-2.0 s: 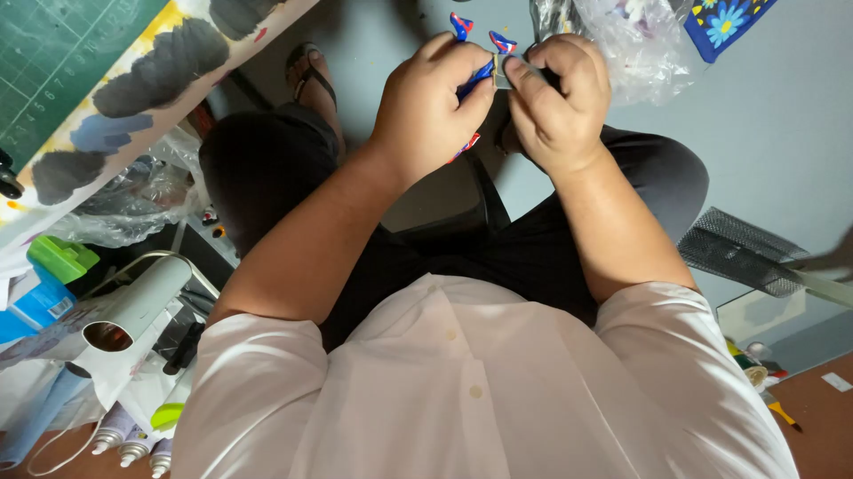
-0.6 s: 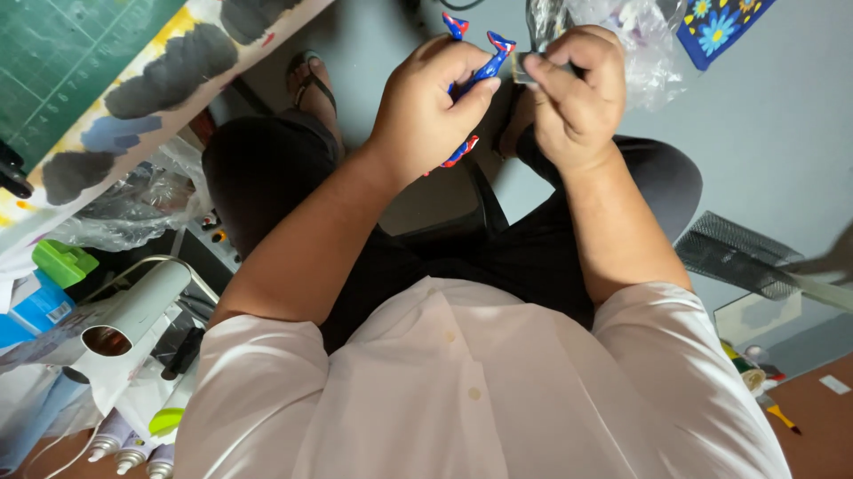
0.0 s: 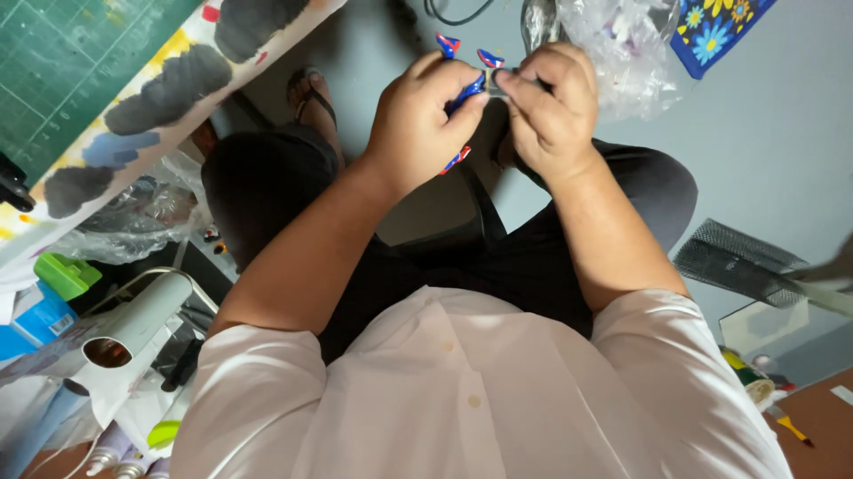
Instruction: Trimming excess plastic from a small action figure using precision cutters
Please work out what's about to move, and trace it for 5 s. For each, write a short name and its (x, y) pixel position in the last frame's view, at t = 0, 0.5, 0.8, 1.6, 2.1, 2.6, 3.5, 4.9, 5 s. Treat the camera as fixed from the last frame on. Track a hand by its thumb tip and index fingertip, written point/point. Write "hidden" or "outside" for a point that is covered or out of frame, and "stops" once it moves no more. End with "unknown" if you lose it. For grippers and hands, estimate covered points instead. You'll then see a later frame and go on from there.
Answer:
blue and red Spider-Man action figure: (461, 101) (454, 125) (461, 143) (460, 138) (463, 140) (462, 135) (461, 146) (465, 126) (465, 123)
small gray sanding sponge: (501, 81) (546, 52) (514, 67) (507, 67) (528, 57) (553, 49) (530, 78) (527, 84) (541, 69)
left hand: (478, 97)/(471, 92) (472, 78)/(483, 90) (487, 98)/(495, 115) (484, 97)/(485, 113) (486, 101)/(487, 117) (486, 95)/(490, 118) (488, 106)/(510, 111) (497, 105)/(499, 117) (498, 104)/(499, 116)
right hand: (504, 87)/(502, 73) (554, 56)/(557, 45) (505, 70)/(517, 59) (501, 66)/(512, 64) (520, 57)/(530, 53) (551, 50)/(559, 44) (516, 86)/(546, 76) (508, 85)/(518, 86) (529, 66)/(538, 67)

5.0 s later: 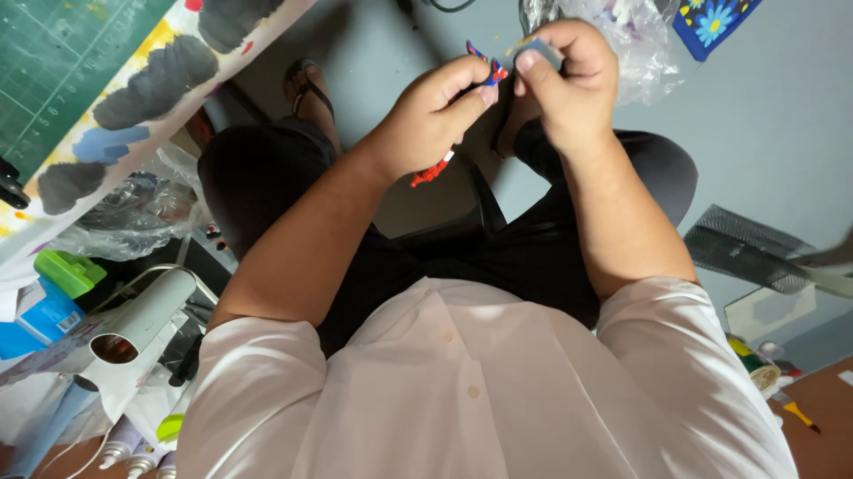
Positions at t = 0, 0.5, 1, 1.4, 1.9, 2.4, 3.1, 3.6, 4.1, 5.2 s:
blue and red Spider-Man action figure: (460, 112) (477, 88) (487, 92) (494, 88) (485, 86) (477, 86) (469, 90) (466, 91) (459, 97) (461, 101)
small gray sanding sponge: (536, 55) (560, 33) (561, 38) (565, 40) (548, 45) (534, 53) (513, 68) (509, 77) (531, 62) (513, 70)
left hand: (493, 91)/(494, 103) (483, 98)/(493, 84) (490, 100)/(496, 105) (490, 104)/(497, 118) (489, 101)/(480, 92) (483, 98)/(483, 85) (482, 96)/(467, 99) (483, 95)/(462, 100) (481, 101)/(480, 94) (486, 98)/(460, 108)
right hand: (523, 51)/(533, 53) (550, 33)/(562, 36) (553, 39)/(563, 32) (562, 44)/(570, 38) (547, 45)/(553, 40) (528, 53)/(537, 44) (500, 70)/(516, 65) (493, 75)/(508, 79) (517, 59)/(541, 60) (499, 67)/(517, 70)

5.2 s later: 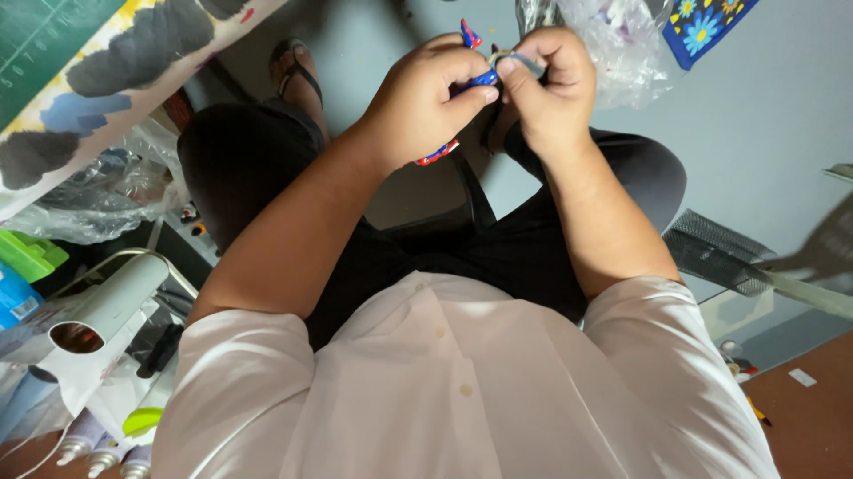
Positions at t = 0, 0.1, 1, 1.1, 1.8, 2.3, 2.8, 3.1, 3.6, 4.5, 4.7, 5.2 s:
blue and red Spider-Man action figure: (464, 90) (466, 89) (463, 91) (463, 90) (453, 102) (460, 111) (461, 110) (455, 109) (463, 92) (458, 101) stops
small gray sanding sponge: (517, 61) (533, 49) (527, 54) (517, 61) (533, 42) (526, 49) (525, 50) (506, 57) (586, 52) (499, 69) (502, 69) (566, 33)
left hand: (490, 88)/(463, 98) (491, 90)/(472, 97) (495, 90)/(503, 83) (493, 88)/(497, 89) (492, 87)/(498, 72) (478, 79)/(503, 64) (480, 79)/(503, 62) (479, 73)/(497, 60) (475, 67)/(499, 49) (477, 63)/(498, 42) (476, 66)/(496, 45) (479, 70)/(493, 57)
right hand: (504, 58)/(522, 62) (512, 47)/(534, 50) (511, 55)/(531, 56) (500, 58)/(517, 60) (519, 36)/(537, 37) (510, 45)/(531, 51) (507, 47)/(526, 51) (496, 57)/(509, 58) (592, 55)/(594, 36) (510, 73)/(497, 55) (513, 65)/(498, 50) (571, 39)/(564, 14)

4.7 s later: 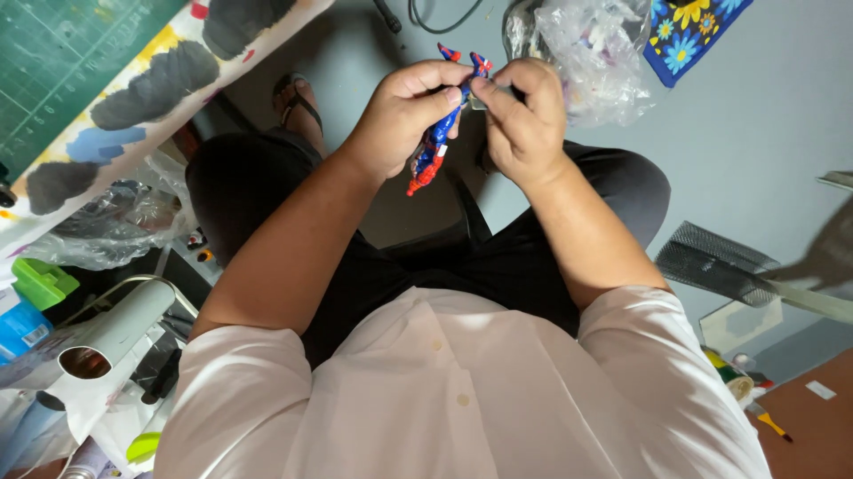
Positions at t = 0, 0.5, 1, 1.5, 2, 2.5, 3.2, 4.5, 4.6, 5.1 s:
blue and red Spider-Man action figure: (444, 128) (442, 132) (469, 135) (470, 97) (453, 93) (451, 98) (444, 94) (452, 88) (446, 87) (445, 91)
small gray sanding sponge: (481, 96) (535, 62) (507, 59) (509, 62) (461, 70) (456, 74) (452, 78) (473, 54) (457, 73) (463, 64)
left hand: (459, 94)/(478, 74) (462, 97)/(474, 86) (465, 87)/(509, 109) (468, 104)/(477, 90) (458, 102)/(468, 80) (460, 104)/(466, 61) (450, 106)/(444, 42) (446, 107)/(442, 35) (445, 103)/(442, 32) (455, 100)/(439, 41)
right hand: (492, 92)/(476, 80) (540, 67)/(533, 47) (507, 61)/(506, 43) (509, 73)/(499, 58) (466, 91)/(460, 67) (483, 94)/(455, 81) (466, 106)/(448, 89) (492, 71)/(464, 63) (462, 91)/(450, 82) (472, 85)/(453, 70)

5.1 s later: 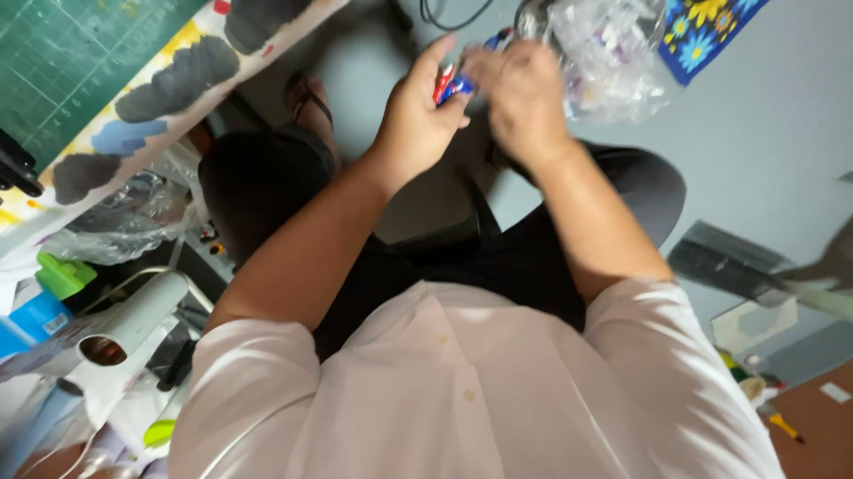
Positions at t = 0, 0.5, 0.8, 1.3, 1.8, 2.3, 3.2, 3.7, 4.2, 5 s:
blue and red Spider-Man action figure: (457, 87) (474, 85) (477, 94) (459, 37) (470, 65) (481, 136) (477, 115) (469, 100) (468, 105) (474, 105)
small gray sanding sponge: (476, 60) (593, 14) (580, 21) (533, 26) (538, 37) (532, 85) (518, 73) (505, 63) (492, 82) (522, 60)
left hand: (467, 96)/(453, 37) (472, 91)/(486, 55) (473, 99)/(484, 71) (457, 62)/(469, 38) (469, 87)/(485, 79) (477, 109)/(497, 122) (475, 118)/(485, 95) (466, 106)/(474, 76) (466, 113)/(479, 80) (467, 105)/(486, 75)
right hand: (485, 80)/(466, 66) (606, 32)/(608, 5) (594, 36)/(585, 16) (521, 56)/(534, 32) (535, 64)/(544, 44) (535, 98)/(534, 78) (512, 102)/(498, 69) (501, 87)/(485, 56) (487, 106)/(474, 83) (515, 79)/(503, 52)

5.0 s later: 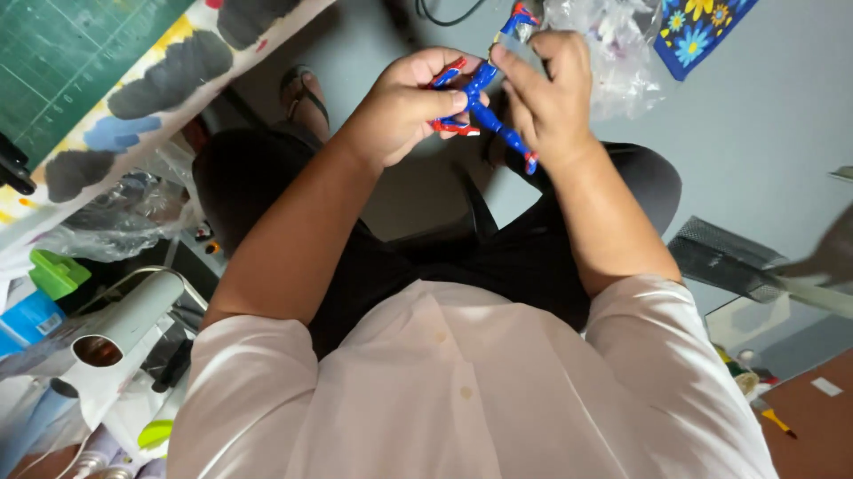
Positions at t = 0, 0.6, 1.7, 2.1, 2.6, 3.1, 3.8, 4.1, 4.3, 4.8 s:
small gray sanding sponge: (518, 53) (527, 50) (503, 74) (494, 82) (504, 70) (531, 25) (512, 59) (497, 72) (495, 73) (515, 77)
left hand: (463, 99)/(482, 69) (462, 101)/(469, 74) (470, 106)/(486, 71) (468, 100)/(485, 73) (470, 100)/(485, 66) (469, 93)/(479, 49) (473, 99)/(485, 66) (470, 94)/(482, 60) (470, 101)/(487, 71) (465, 93)/(488, 61)
right hand: (511, 73)/(499, 46) (519, 66)/(505, 41) (497, 72)/(517, 77) (486, 78)/(503, 83) (498, 67)/(513, 67) (524, 27)/(539, 45) (501, 57)/(522, 64) (487, 75)/(512, 79) (485, 75)/(509, 79) (501, 80)/(523, 76)

